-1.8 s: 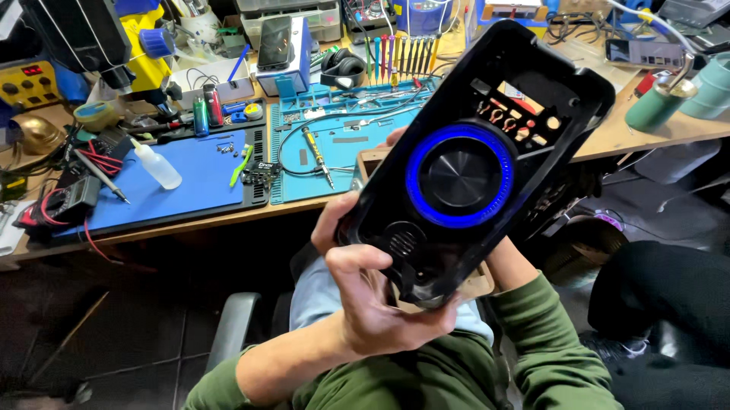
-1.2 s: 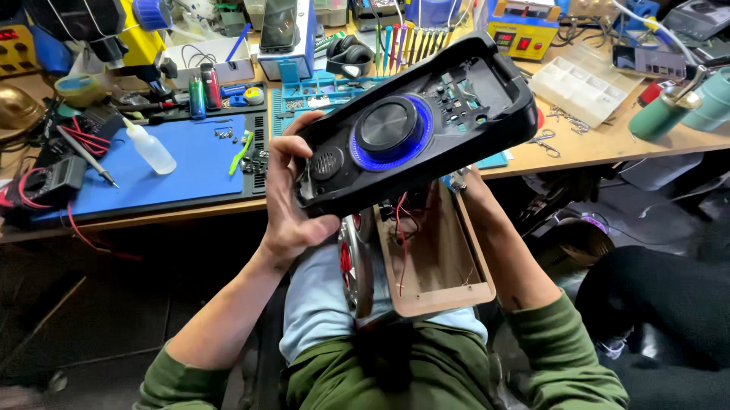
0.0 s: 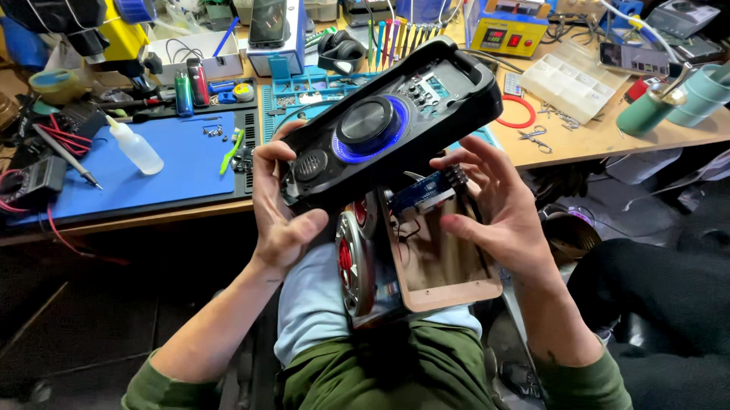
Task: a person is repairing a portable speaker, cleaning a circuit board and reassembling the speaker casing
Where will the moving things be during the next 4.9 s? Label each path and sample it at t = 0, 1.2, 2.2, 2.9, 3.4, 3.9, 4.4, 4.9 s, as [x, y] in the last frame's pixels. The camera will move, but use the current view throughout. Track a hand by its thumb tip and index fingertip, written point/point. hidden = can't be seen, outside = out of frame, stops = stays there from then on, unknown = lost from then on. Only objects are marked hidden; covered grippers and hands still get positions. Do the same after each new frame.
black speaker top panel with blue-lit knob: [382, 125] [407, 159] [404, 179] [402, 197] [427, 161] outside [387, 5] [365, 41]
wooden speaker cabinet with red drivers: [424, 253] [435, 259] [431, 272] [434, 293] [504, 285] [528, 146] [475, 91] [459, 116]
blue circuit board with buttons and ports: [424, 191] [449, 213] [446, 223] [444, 237] [504, 193] outside outside [436, 35]
left hand: [323, 219]/[290, 159] [399, 235]/[328, 158] [336, 125]/[348, 103] [334, 133]/[356, 116] [355, 85]/[358, 50] outside outside [288, 21]/[338, 16]
right hand: [441, 222]/[467, 132] [453, 320]/[485, 193] [450, 321]/[481, 202] outside/[422, 319] unknown

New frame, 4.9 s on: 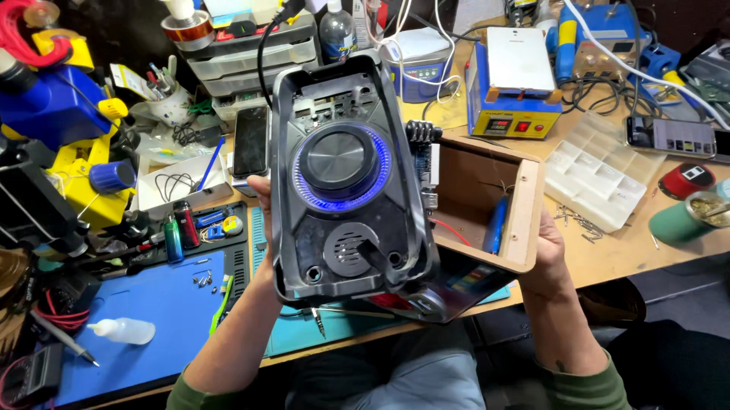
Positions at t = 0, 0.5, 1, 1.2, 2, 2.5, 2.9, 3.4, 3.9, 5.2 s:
black speaker top panel with blue-lit knob: [344, 177] [349, 183] [376, 194] [424, 185] [347, 183] stops
wooden speaker cabinet with red drivers: [462, 222] [467, 221] [491, 234] [530, 220] [455, 227] stops
yellow-handled soldering iron: [318, 320] [318, 320] [318, 320] [318, 320] [288, 274] [262, 328] [183, 308] [232, 313] [289, 316] hidden
green toothbrush: [220, 305] [220, 305] [220, 305] [220, 305] [220, 305] [220, 305] [220, 305] [220, 305] [220, 305] [212, 327]
metal tweezers: [359, 312] [359, 312] [359, 312] [359, 312] [359, 312] [328, 326] [296, 317] [288, 326] [280, 336] hidden
left hand: [256, 180]/[309, 166] [261, 196]/[326, 188] [232, 291]/[284, 229] [276, 298]/[283, 266] [288, 314]/[299, 315] [232, 343]/[263, 344] [158, 318]/[187, 317] [194, 321]/[221, 316] [187, 299]/[195, 306] [194, 344]/[198, 338]
right hand: [519, 226]/[517, 211] [557, 173]/[509, 127] [497, 190]/[537, 154] [609, 179]/[609, 167] [381, 368]/[371, 358] [348, 322]/[346, 327] [313, 318]/[302, 316] [251, 309]/[241, 297] [287, 324]/[280, 325] [264, 275]/[249, 281]

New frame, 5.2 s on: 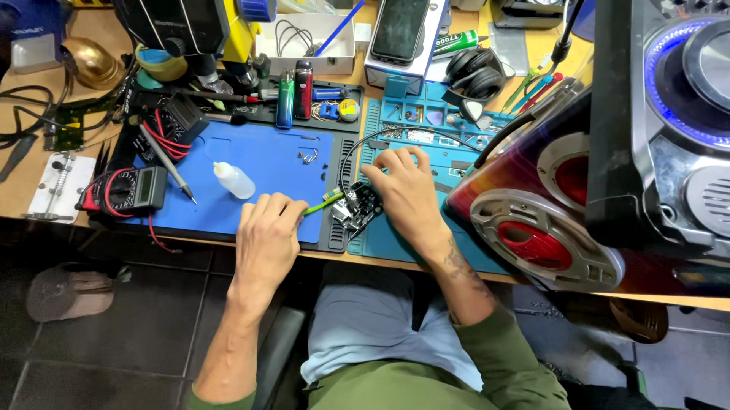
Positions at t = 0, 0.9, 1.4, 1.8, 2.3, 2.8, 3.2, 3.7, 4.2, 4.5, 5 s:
left hand: [299, 216]/[304, 212] [388, 268]/[399, 261] [422, 268]/[430, 262] [422, 241]/[425, 235] [391, 234]/[405, 240] [399, 232]/[408, 239] [350, 227]/[369, 229] [362, 229]/[379, 235] [367, 228]/[384, 236] [372, 230]/[385, 245] [376, 240]/[380, 249]
right hand: [385, 172]/[367, 174] [406, 274]/[398, 263] [422, 280]/[409, 268] [434, 287]/[421, 275] [457, 282]/[443, 278] [458, 284]/[446, 284] [464, 281]/[448, 280] [457, 280]/[441, 281] [455, 279]/[441, 279] [460, 279]/[454, 279] [437, 280]/[427, 265]

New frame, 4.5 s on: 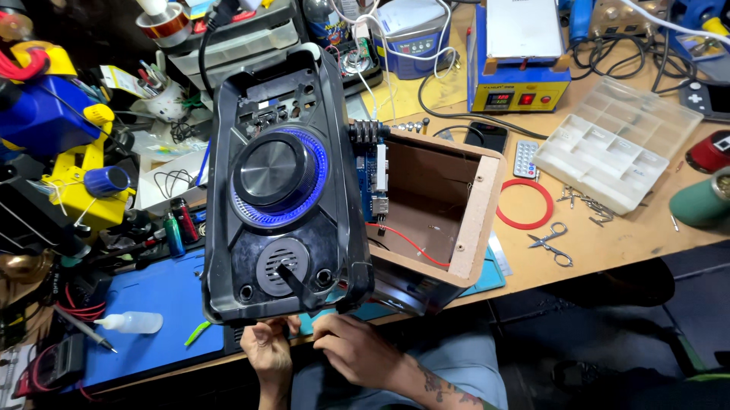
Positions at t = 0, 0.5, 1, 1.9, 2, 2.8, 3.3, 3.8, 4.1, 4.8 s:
left hand: [254, 324]/[284, 329] [279, 326]/[289, 331] [244, 343]/[283, 312] [302, 321]/[306, 326] [300, 323]/[304, 328] [297, 326]/[303, 329] [298, 325]/[306, 329] [303, 322]/[311, 326] [301, 321]/[310, 324] [206, 368]/[267, 301]
right hand: [323, 346]/[318, 347] [323, 349]/[307, 339] [305, 359]/[304, 317] [315, 332]/[314, 324] [316, 332]/[315, 326] [314, 333]/[313, 331] [314, 333]/[310, 330] [312, 333]/[309, 328] [313, 332]/[311, 327] [354, 352]/[324, 322]

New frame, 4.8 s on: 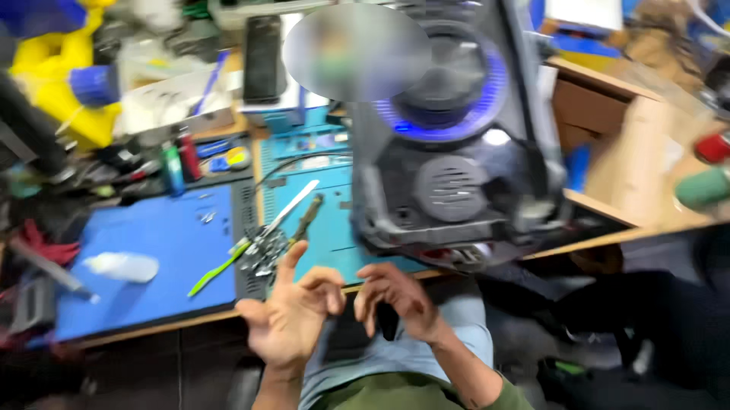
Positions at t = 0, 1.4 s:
left hand: [247, 312]/[305, 247] [333, 263]/[330, 272]
right hand: [406, 304]/[358, 275] [522, 154]/[530, 146]

